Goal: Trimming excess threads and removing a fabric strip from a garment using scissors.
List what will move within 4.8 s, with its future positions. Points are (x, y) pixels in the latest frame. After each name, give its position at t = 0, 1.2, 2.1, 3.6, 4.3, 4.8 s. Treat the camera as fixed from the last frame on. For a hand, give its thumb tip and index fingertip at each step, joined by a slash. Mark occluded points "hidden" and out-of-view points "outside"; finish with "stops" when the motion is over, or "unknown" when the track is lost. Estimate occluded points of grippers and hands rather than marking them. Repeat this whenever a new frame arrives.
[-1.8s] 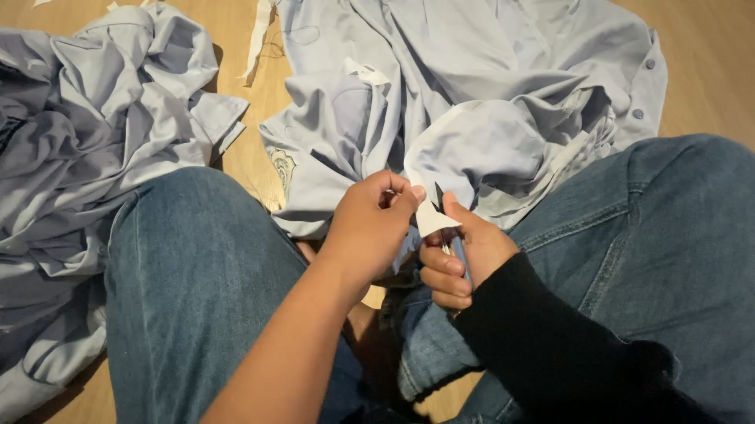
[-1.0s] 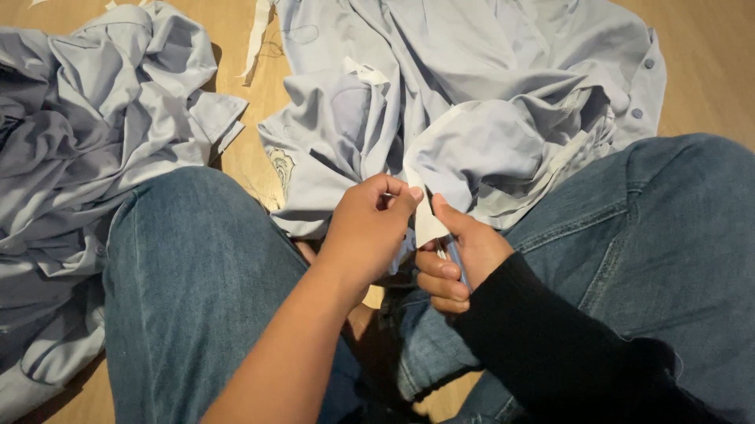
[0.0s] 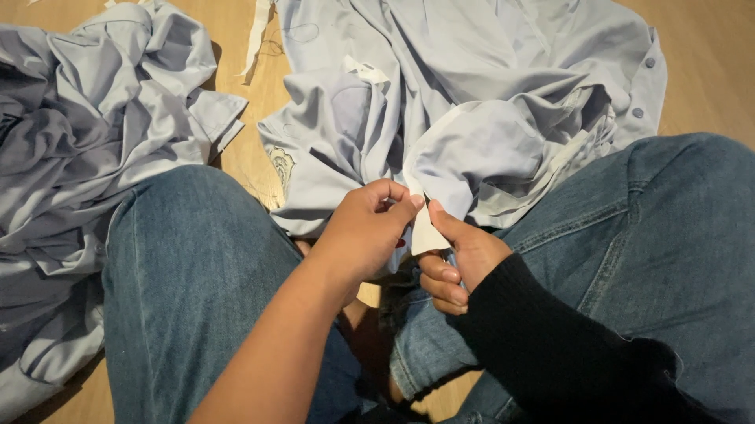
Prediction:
white fabric strip: (425, 226) (402, 231) (413, 222) (418, 219) (414, 223) (411, 226)
left hand: (415, 204)/(423, 212) (406, 204)/(413, 188) (418, 194)/(420, 174) (423, 209)/(412, 185) (421, 213)/(410, 194) (415, 210)/(404, 197)
right hand: (433, 200)/(448, 262) (454, 197)/(404, 227) (445, 198)/(428, 253) (438, 203)/(423, 254) (438, 207)/(426, 257) (436, 210)/(428, 262)

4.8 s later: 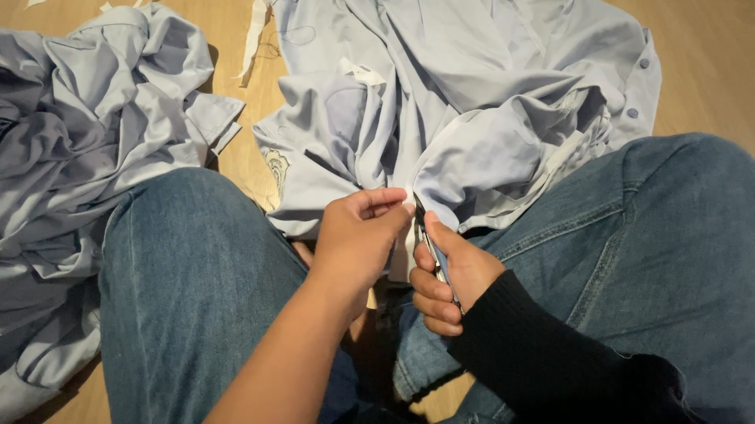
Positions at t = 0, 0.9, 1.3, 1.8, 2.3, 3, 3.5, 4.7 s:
blue-handled thread snips: (435, 253) (437, 254) (438, 256) (437, 265) (505, 225) (535, 164) (545, 141) (461, 267)
white fabric strip: (408, 227) (412, 221) (413, 222) (409, 224) (447, 238) (428, 221) (435, 219) (425, 218)
left hand: (411, 211)/(401, 198) (404, 188)/(414, 198) (404, 194)/(413, 202) (385, 193)/(402, 190) (422, 205)/(438, 199) (446, 170)/(455, 168) (455, 167)/(457, 159) (428, 198)/(456, 179)
right hand: (433, 212)/(425, 263) (433, 210)/(427, 267) (434, 210)/(429, 268) (425, 220)/(427, 278) (488, 156)/(500, 173) (483, 153)/(506, 171) (483, 149)/(510, 168) (463, 218)/(453, 291)

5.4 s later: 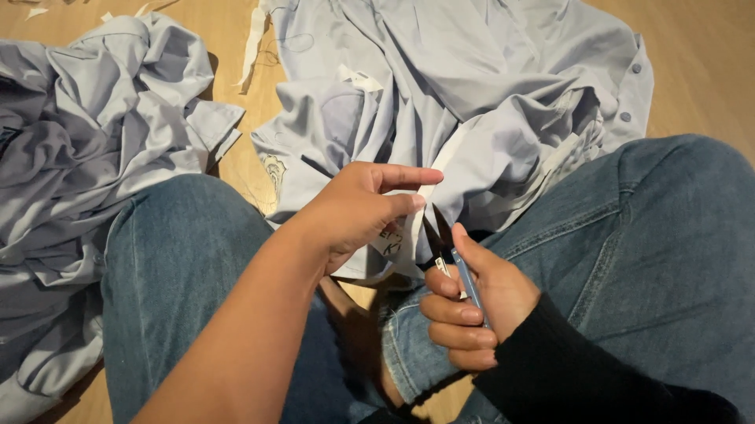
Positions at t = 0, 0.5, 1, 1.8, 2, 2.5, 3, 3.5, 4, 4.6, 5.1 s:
blue-handled thread snips: (455, 266) (451, 261) (444, 235) (445, 229) (444, 232) (441, 236) (441, 237) (442, 241) (444, 242) (446, 239) (456, 233)
white fabric strip: (416, 220) (418, 220) (430, 214) (432, 215) (433, 218) (434, 221) (434, 221) (434, 224) (438, 219) (439, 216) (450, 216)
left hand: (420, 200)/(444, 181) (421, 202)/(448, 181) (432, 203)/(447, 175) (430, 200)/(444, 173) (434, 204)/(448, 178) (441, 217)/(444, 184) (437, 203)/(440, 182) (438, 201)/(447, 183) (439, 186)/(440, 198) (435, 186)/(438, 198) (444, 198)/(443, 207)
right hand: (455, 220)/(455, 290) (453, 221)/(449, 288) (459, 198)/(430, 252) (462, 194)/(432, 241) (462, 197)/(432, 246) (460, 205)/(427, 252) (460, 208)/(426, 261) (460, 205)/(431, 258) (464, 206)/(436, 258) (465, 206)/(437, 261) (472, 202)/(446, 250)

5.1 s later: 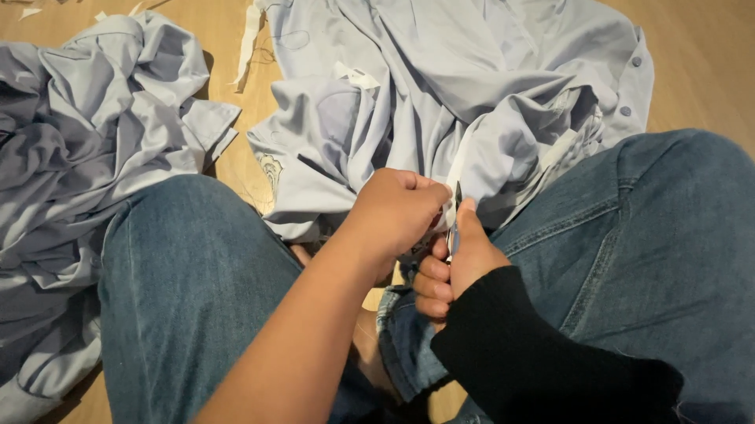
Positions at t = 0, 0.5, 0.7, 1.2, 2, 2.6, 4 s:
white fabric strip: (447, 216) (450, 215) (447, 218) (454, 198) (451, 208) (452, 215) (457, 217)
left hand: (441, 197)/(440, 206) (451, 195)/(448, 209) (444, 199)/(452, 208) (444, 199)/(450, 205) (445, 195)/(445, 210) (448, 190)/(450, 212) (453, 195)/(456, 214)
right hand: (470, 200)/(444, 249) (470, 206)/(435, 259) (469, 207)/(436, 258) (464, 213)/(433, 263) (469, 201)/(451, 261) stops

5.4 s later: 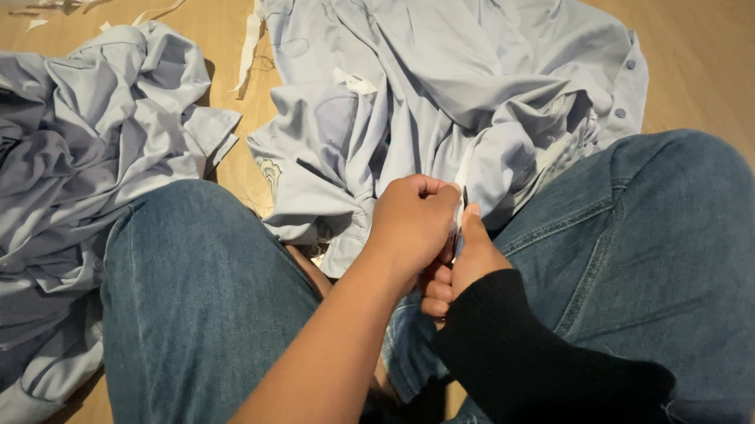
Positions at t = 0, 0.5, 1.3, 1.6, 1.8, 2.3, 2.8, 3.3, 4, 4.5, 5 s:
white fabric strip: (457, 212) (456, 213) (453, 219) (453, 218) (457, 218) (459, 219) (457, 215) (456, 212) (456, 216) (447, 239) (449, 237)
left hand: (450, 191)/(452, 205) (449, 196)/(458, 203) (454, 205)/(462, 210) (451, 195)/(456, 209) (453, 193)/(457, 209) (454, 207)/(466, 215) (457, 210)/(464, 219) (459, 214)/(470, 221) (455, 219)/(467, 228) (447, 193)/(458, 202) (452, 197)/(467, 205)

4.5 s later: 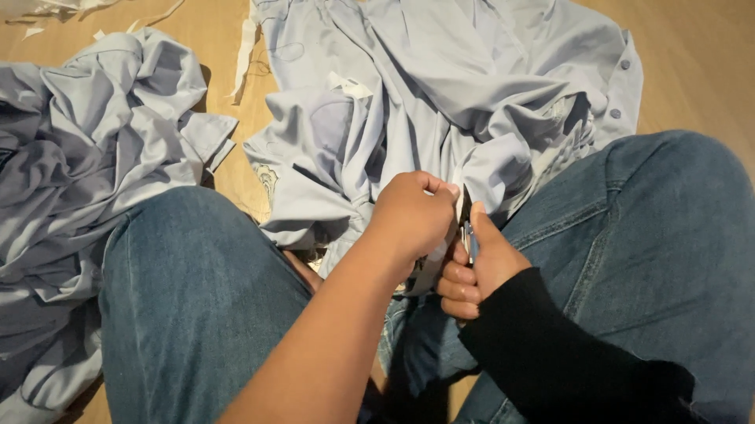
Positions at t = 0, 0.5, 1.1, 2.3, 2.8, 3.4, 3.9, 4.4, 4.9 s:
blue-handled thread snips: (470, 238) (467, 237) (464, 239) (463, 245) (461, 245) (518, 227) (521, 201) (512, 195) (535, 174)
white fabric strip: (444, 241) (445, 239) (449, 236) (454, 227) (452, 228) (433, 262) (453, 292) (418, 268) (429, 269)
left hand: (443, 196)/(454, 204) (448, 199)/(462, 207) (451, 198)/(460, 209) (450, 207)/(458, 216) (445, 208)/(457, 215) (434, 202)/(450, 210) (475, 205)/(456, 189) (453, 188)/(458, 191) (442, 181)/(445, 157)
right hand: (477, 200)/(459, 258) (473, 198)/(454, 256) (472, 201)/(454, 259) (473, 210)/(453, 264) (474, 209)/(453, 267) (544, 178)/(497, 233) (499, 197)/(484, 215) (487, 198)/(471, 211) (492, 184)/(502, 186)

